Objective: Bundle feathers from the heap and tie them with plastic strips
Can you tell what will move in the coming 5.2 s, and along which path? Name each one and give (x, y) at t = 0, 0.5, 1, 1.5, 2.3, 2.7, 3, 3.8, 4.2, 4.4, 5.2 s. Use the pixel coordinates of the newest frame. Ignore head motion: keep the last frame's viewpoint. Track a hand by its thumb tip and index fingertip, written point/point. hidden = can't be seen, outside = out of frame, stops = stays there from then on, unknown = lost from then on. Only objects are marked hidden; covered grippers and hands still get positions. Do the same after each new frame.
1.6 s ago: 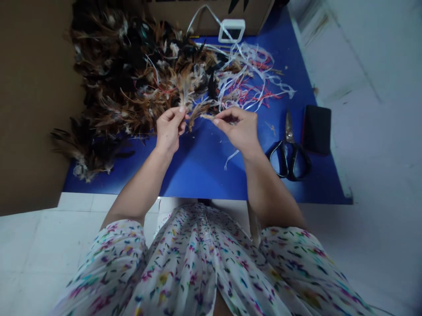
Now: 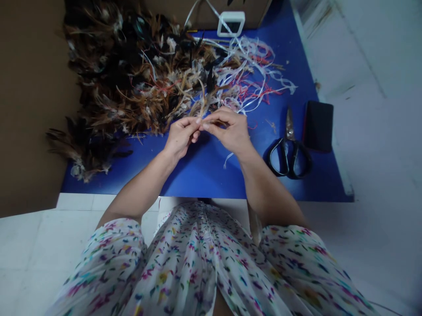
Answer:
small bundle of brown feathers: (202, 105) (209, 108) (212, 108) (212, 108) (194, 94) (194, 93) (195, 94) (197, 95) (198, 96) stops
left hand: (207, 116)/(202, 125) (209, 118)/(204, 127) (211, 120)/(206, 128) (211, 121)/(207, 129) (199, 108)/(194, 117) (198, 108)/(193, 118) (199, 109)/(194, 119) (201, 110)/(196, 120) stops
right hand: (199, 124)/(201, 124) (209, 113)/(209, 114) (206, 116)/(209, 118) (205, 117)/(209, 121) (255, 107)/(251, 107) (233, 119)/(227, 119) (226, 117)/(228, 119) (242, 103)/(246, 104) (238, 106)/(250, 101) (237, 106)/(248, 98) (242, 105)/(242, 104)

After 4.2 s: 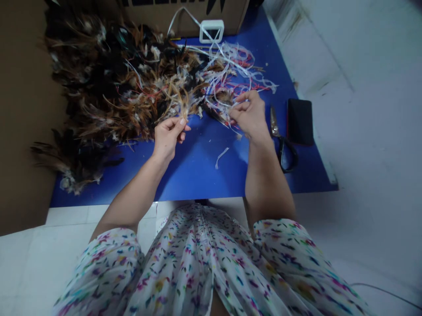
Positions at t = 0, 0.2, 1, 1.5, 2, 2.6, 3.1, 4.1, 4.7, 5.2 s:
small bundle of brown feathers: (184, 101) (185, 101) (185, 104) (186, 104) (187, 106) (195, 112) (198, 114) (211, 131) (216, 131) (215, 133)
left hand: (189, 115)/(185, 125) (190, 116)/(186, 125) (190, 117)/(186, 125) (190, 117)/(187, 126) (191, 117)/(186, 125) (199, 124)/(193, 131) (202, 128)/(196, 134) (206, 143)/(200, 147) (205, 144)/(200, 149) (206, 146)/(201, 152)
right hand: (224, 108)/(235, 102) (223, 108)/(233, 100) (228, 107)/(228, 106) (234, 99)/(234, 102) (241, 100)/(256, 87) (204, 114)/(211, 115) (205, 124)/(206, 123) (208, 124)/(210, 123) (206, 137)/(208, 133) (212, 143)/(208, 139)

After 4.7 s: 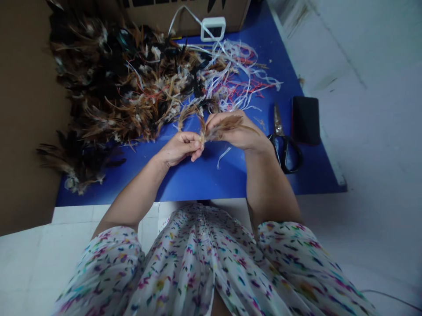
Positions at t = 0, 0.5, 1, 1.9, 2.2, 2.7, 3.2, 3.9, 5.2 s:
small bundle of brown feathers: (216, 131) (215, 133) (215, 135) (209, 120) (203, 115) (186, 107) (225, 128) (191, 98) (185, 105)
left hand: (205, 144)/(200, 150) (206, 147)/(202, 152) (205, 147)/(201, 153) (203, 133)/(199, 138) (201, 129)/(196, 135) (188, 117)/(188, 127) (198, 139)/(205, 139) (181, 117)/(186, 125) (187, 118)/(184, 125)
right hand: (206, 138)/(208, 133) (211, 143)/(208, 139) (212, 145)/(208, 141) (203, 118)/(209, 120) (202, 121)/(209, 122) (197, 150)/(199, 145) unknown

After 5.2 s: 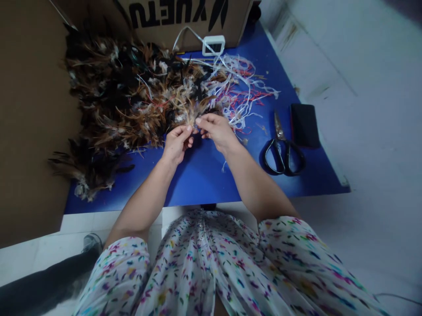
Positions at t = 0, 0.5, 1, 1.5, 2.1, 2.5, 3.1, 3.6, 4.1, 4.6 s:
small bundle of brown feathers: (193, 113) (196, 113) (199, 112) (202, 110) stops
left hand: (194, 125)/(192, 131) (195, 125)/(192, 131) (194, 125)/(191, 131) (196, 125)/(194, 132) (199, 126)/(195, 134) stops
right hand: (193, 119)/(199, 123) (194, 120)/(201, 124) (197, 115)/(205, 119) (198, 111)/(205, 116) (193, 117)/(202, 121) (193, 118)/(203, 120) (195, 125)/(201, 124) (197, 126)/(200, 126) (193, 126)/(197, 127) (193, 124)/(200, 129)

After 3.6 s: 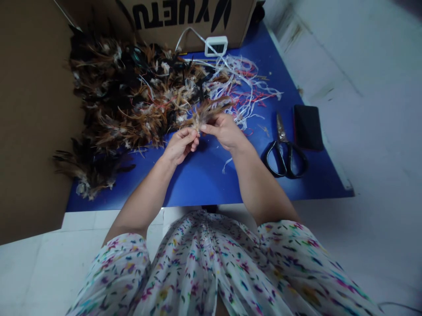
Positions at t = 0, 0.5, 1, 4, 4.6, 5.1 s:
small bundle of brown feathers: (204, 115) (203, 114) (204, 112) (189, 88) (178, 100) (183, 106)
left hand: (202, 128)/(196, 137) (199, 128)/(195, 135) (201, 128)/(197, 136) (183, 123)/(189, 123) (184, 116)/(183, 123) (190, 121)/(190, 126)
right hand: (197, 127)/(201, 126) (194, 127)/(198, 128) (193, 125)/(200, 130) (176, 142)/(175, 143) (193, 132)/(200, 129) (197, 129)/(199, 128)

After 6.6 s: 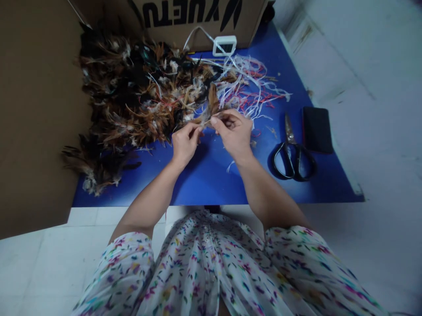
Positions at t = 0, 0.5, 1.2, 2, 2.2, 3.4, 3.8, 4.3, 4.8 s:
small bundle of brown feathers: (210, 109) (213, 110) (213, 110) (202, 105) (192, 99) (204, 110) (194, 106) (189, 104) (197, 107)
left hand: (203, 127)/(203, 132) (204, 129)/(206, 133) (203, 129)/(204, 133) (200, 120)/(197, 127) (194, 116)/(193, 124) (204, 124)/(199, 130) (198, 118)/(194, 126) (192, 118)/(192, 123) (200, 120)/(199, 127)
right hand: (210, 117)/(212, 119) (207, 121)/(212, 124) (207, 123)/(212, 127) (228, 111)/(226, 113) (222, 125)/(218, 123) (219, 131)/(220, 132) (217, 135)/(219, 137) (210, 124)/(213, 122) (202, 124)/(204, 126)

